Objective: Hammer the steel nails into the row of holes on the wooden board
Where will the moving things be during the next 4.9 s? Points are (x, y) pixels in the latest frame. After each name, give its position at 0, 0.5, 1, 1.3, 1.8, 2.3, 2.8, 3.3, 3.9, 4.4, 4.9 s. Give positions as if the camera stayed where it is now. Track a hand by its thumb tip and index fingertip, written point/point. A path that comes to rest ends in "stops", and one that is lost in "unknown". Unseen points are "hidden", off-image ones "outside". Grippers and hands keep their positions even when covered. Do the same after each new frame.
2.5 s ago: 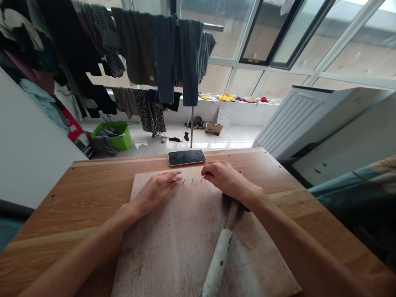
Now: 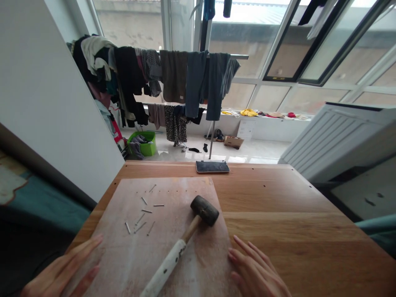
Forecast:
wooden board: (158, 236) (216, 234) (230, 229) stops
rubber mallet with white handle: (182, 243) (182, 243) (182, 243) (182, 243) (269, 241) (293, 245) (288, 246) (289, 247) (295, 242) (295, 234) (296, 231)
right hand: (238, 272)/(230, 255) (281, 262)/(278, 243) (290, 253)/(282, 240) (297, 257)/(290, 242) (262, 236)/(260, 242) (283, 240)/(282, 224) (279, 237)/(275, 217) (279, 238)/(275, 217) (280, 231)/(275, 209) (279, 217)/(274, 202) (279, 214)/(274, 198)

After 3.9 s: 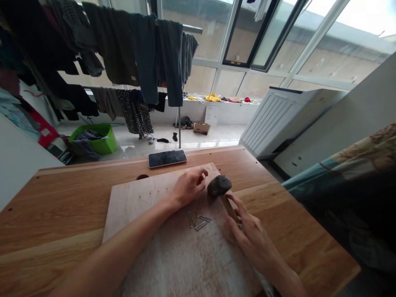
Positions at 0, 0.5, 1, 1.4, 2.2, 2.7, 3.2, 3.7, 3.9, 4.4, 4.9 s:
rubber mallet with white handle: (239, 225) (237, 220) (238, 218) (229, 213) (237, 222) (242, 227) (241, 225) (242, 225) (241, 224) (220, 218) (228, 226)
steel nail: hidden hidden hidden hidden hidden hidden (201, 172) (197, 178) stops
left hand: (204, 182)/(209, 178) (205, 179)/(210, 176) (206, 178)/(209, 172) (205, 178)/(208, 165) (204, 217)/(201, 212) (206, 216)/(205, 215) (200, 180)/(204, 173) (195, 181)/(198, 180) (195, 181)/(196, 181) (193, 180)/(196, 181) (197, 189)/(198, 184)
right hand: (229, 216)/(226, 194) (228, 203)/(225, 187) (228, 199)/(225, 184) (221, 193)/(217, 176) unknown

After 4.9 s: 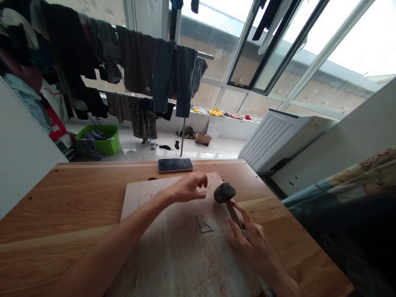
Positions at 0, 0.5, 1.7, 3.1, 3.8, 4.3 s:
rubber mallet with white handle: (237, 227) (242, 235) (230, 217) (243, 239) (244, 241) (243, 238)
left hand: (204, 195)/(205, 190) (208, 226)/(213, 224) (192, 188)/(196, 179) (224, 233)/(217, 236) (230, 236)/(225, 232) (228, 233)/(228, 231)

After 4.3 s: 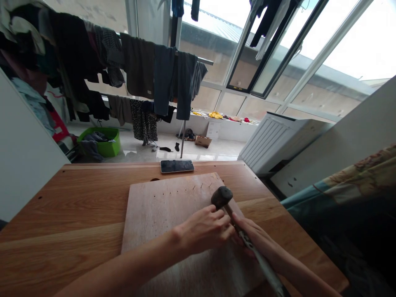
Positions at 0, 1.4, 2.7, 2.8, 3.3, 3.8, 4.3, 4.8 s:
rubber mallet with white handle: (243, 235) (222, 215) (232, 224) (232, 224) (231, 225) (229, 227) (229, 226) (212, 216)
left hand: (229, 231)/(229, 229) (186, 189)/(189, 183) (209, 226)/(208, 228) (207, 226)/(208, 228) (178, 185)/(185, 183) (176, 190)/(186, 184) (179, 191)/(182, 184) (179, 191)/(181, 187)
right hand: (231, 212)/(234, 233) (208, 201)/(208, 211) (223, 209)/(223, 222) (223, 209)/(223, 222) (223, 210)/(221, 222) (220, 211)/(219, 224) (219, 211)/(220, 224) (198, 200)/(199, 211)

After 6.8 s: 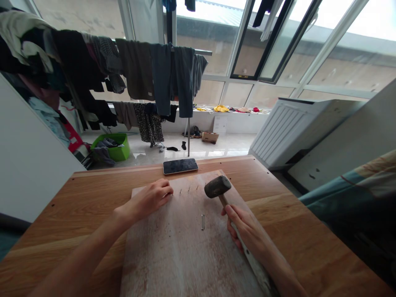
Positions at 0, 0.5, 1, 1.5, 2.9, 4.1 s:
rubber mallet with white handle: (235, 225) (235, 225) (217, 219) (203, 218) (224, 216) (199, 220)
steel nail: (202, 221) (202, 221) (202, 221) hidden (186, 210) (166, 194)
left hand: (170, 194)/(172, 198) (172, 194)/(175, 189) (174, 194)/(174, 195) (173, 194)/(175, 196) (183, 210)/(191, 209) (165, 195)/(168, 190)
right hand: (224, 204)/(222, 216) (225, 204)/(222, 216) (200, 201)/(204, 215) (187, 207)/(191, 216) (214, 199)/(210, 207) (183, 205)/(187, 216)

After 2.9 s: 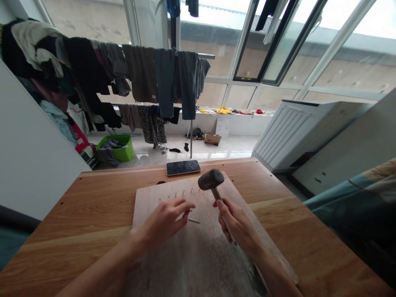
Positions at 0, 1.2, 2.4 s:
rubber mallet with white handle: (226, 218) (201, 221) (220, 216)
steel nail: (188, 211) (168, 195) (167, 198)
steel nail: (194, 221) (194, 221) (162, 199)
left hand: (185, 211)/(193, 210) (168, 196)/(170, 191) (158, 201)/(164, 208)
right hand: (216, 200)/(212, 209) (186, 206)/(189, 216) (210, 200)/(207, 210)

